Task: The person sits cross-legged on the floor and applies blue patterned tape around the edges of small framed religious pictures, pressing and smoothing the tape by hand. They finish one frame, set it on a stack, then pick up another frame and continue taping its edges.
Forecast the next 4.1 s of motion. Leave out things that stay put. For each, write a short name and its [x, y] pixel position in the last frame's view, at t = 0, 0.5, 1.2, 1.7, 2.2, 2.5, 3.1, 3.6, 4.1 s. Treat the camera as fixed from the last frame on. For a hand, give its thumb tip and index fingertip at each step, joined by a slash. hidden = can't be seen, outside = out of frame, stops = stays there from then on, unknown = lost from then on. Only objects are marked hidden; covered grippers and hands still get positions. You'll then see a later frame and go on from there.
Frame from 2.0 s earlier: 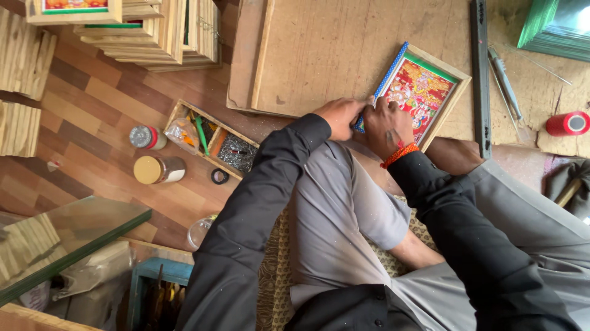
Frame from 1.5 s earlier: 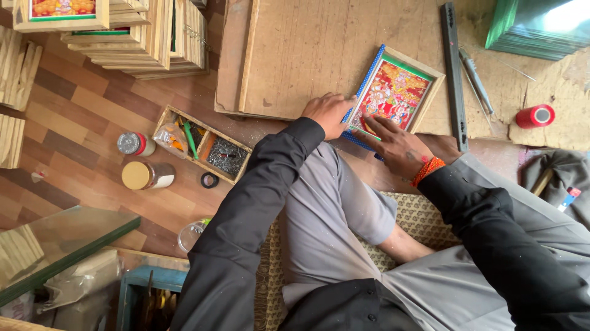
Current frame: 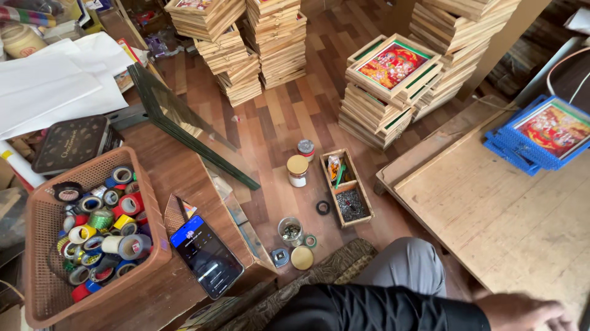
left hand: outside/[562, 325] [528, 299]/[541, 311] outside outside outside outside outside outside outside

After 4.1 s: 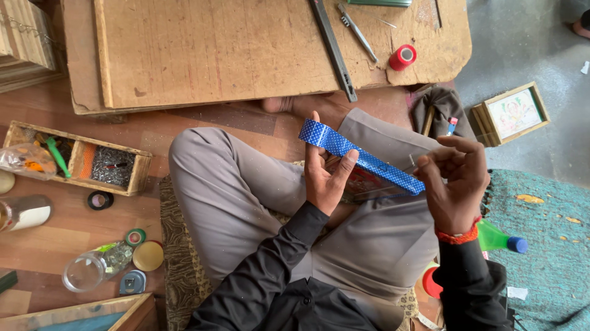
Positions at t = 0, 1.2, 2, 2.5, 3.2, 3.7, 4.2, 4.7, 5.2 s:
small wooden-framed religious picture: [371, 177] [366, 173] [377, 168] [314, 187] [350, 170] [353, 175] [346, 173] [341, 169] [343, 168]
roll of blue patterned tape: [313, 132] [307, 130] [322, 130] [288, 168] [286, 131] [291, 137] [284, 134] [282, 128] [283, 128]
thin transparent strip: [415, 164] [377, 52] hidden hidden hidden hidden hidden hidden hidden
left hand: [354, 153]/[314, 115] [346, 150]/[309, 111] [360, 148]/[326, 114] [319, 178]/[302, 144] [325, 151]/[295, 120] [322, 155]/[291, 119] [313, 147]/[283, 114] [310, 142]/[282, 111] [311, 141]/[284, 111]
right hand: [418, 158]/[437, 140] [380, 115]/[377, 94] [394, 190]/[404, 169] unknown

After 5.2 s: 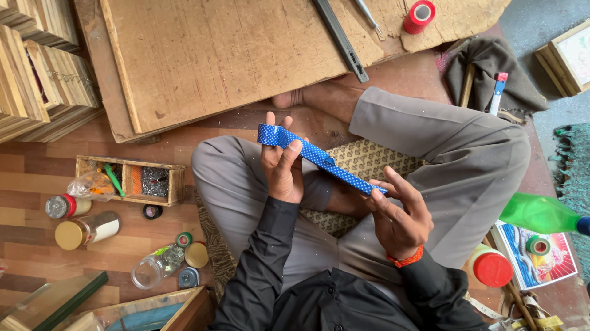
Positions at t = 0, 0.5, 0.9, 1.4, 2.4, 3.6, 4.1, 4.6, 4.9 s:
small wooden-framed religious picture: [332, 170] [336, 172] [337, 177] [332, 179] [358, 163] [359, 190] [379, 181] [399, 172] [402, 177]
roll of blue patterned tape: [269, 135] [272, 137] [274, 138] [274, 138] [289, 143] [308, 177] [321, 171] [334, 163] [336, 163]
left hand: [297, 145]/[271, 116] [299, 148]/[272, 118] [300, 152]/[275, 119] [300, 152]/[275, 118] [323, 154]/[291, 124] [344, 192]/[303, 153] [367, 187]/[315, 145] [380, 179]/[330, 136] [382, 181]/[333, 135]
right hand: [364, 195]/[373, 190] [372, 206]/[403, 186] [375, 208]/[376, 198] [375, 201]/[376, 190] [407, 180]/[413, 157] [359, 198]/[334, 176] [400, 188]/[415, 165] [423, 177]/[428, 164] [425, 185]/[430, 169]

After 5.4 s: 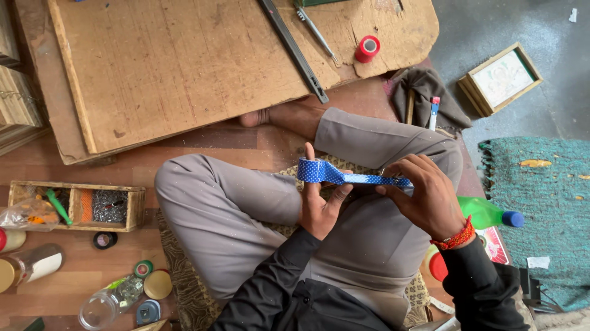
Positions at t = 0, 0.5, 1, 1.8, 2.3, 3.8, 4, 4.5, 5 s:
small wooden-framed religious picture: [367, 181] [359, 177] [362, 178] [360, 177] [363, 177] [324, 170] [321, 170] [303, 185] [306, 180]
roll of blue patterned tape: [310, 171] [304, 165] [307, 163] [305, 162] [307, 162] [248, 126] [242, 126] [246, 125] [249, 124]
left hand: [348, 185]/[305, 145] [344, 182]/[302, 141] [345, 182]/[304, 139] [342, 181]/[304, 139] [343, 181]/[306, 139] [271, 131]/[248, 109] [270, 130]/[241, 106] [277, 135]/[246, 101] [278, 134]/[247, 101]
right hand: [378, 189]/[389, 173] [378, 184]/[390, 172] [391, 172]/[390, 136] [380, 163]/[392, 144] [378, 185]/[373, 168] [357, 186]/[359, 173] [356, 187]/[358, 175] [363, 193]/[370, 167] [365, 186]/[366, 183]

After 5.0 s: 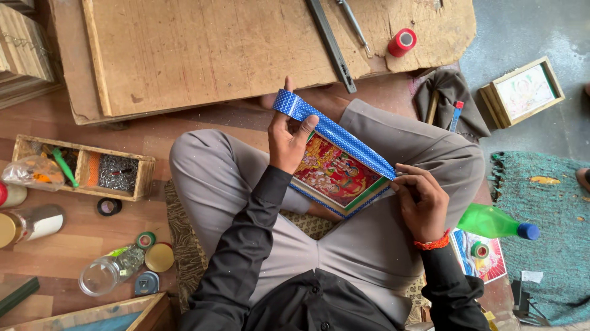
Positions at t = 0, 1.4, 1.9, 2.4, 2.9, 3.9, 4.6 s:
small wooden-framed religious picture: [337, 168] [334, 185] [333, 187] [337, 172] [345, 159] [353, 170] [341, 174]
roll of blue patterned tape: [287, 103] [291, 115] [285, 118] [260, 133] [281, 128] [296, 141] [269, 143]
left hand: [317, 118]/[287, 79] [316, 136]/[296, 93] [322, 149]/[291, 91] [306, 144]/[258, 105] [319, 133]/[279, 102] [327, 143]/[291, 117] [280, 148]/[267, 125]
right hand: [396, 182]/[398, 179] [336, 174]/[336, 141] [352, 166]/[357, 170] [352, 162]/[354, 163] [356, 160]/[361, 127] [360, 195]/[376, 156] [304, 164]/[300, 144]

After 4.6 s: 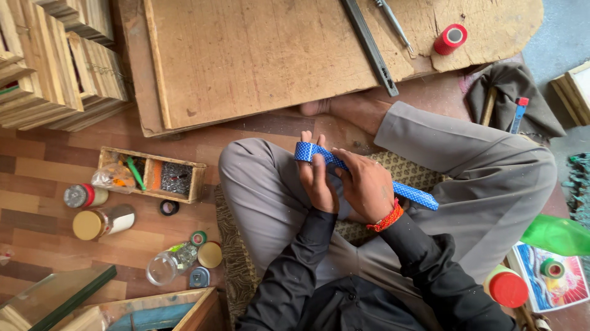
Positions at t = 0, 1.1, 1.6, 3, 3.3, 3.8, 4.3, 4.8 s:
small wooden-framed religious picture: [378, 182] [386, 179] [406, 182] [398, 187] [401, 196] [408, 183] [396, 177] [418, 176]
roll of blue patterned tape: [306, 152] [379, 129] [354, 99] [365, 117] [362, 124] [343, 130] [342, 140] [356, 135]
left hand: [317, 157]/[304, 134] [427, 163]/[394, 114] [392, 121]/[374, 84] [398, 144]/[371, 90] [387, 145]/[368, 94] [394, 154]/[343, 100] [377, 147]/[340, 115] [395, 143]/[356, 110]
right hand: [340, 172]/[336, 152] [416, 228]/[427, 216] [418, 204]/[424, 188] [448, 208]/[443, 168] [392, 159]/[408, 139] [424, 158]/[434, 160] [387, 183]/[393, 145] [469, 205]/[476, 172]

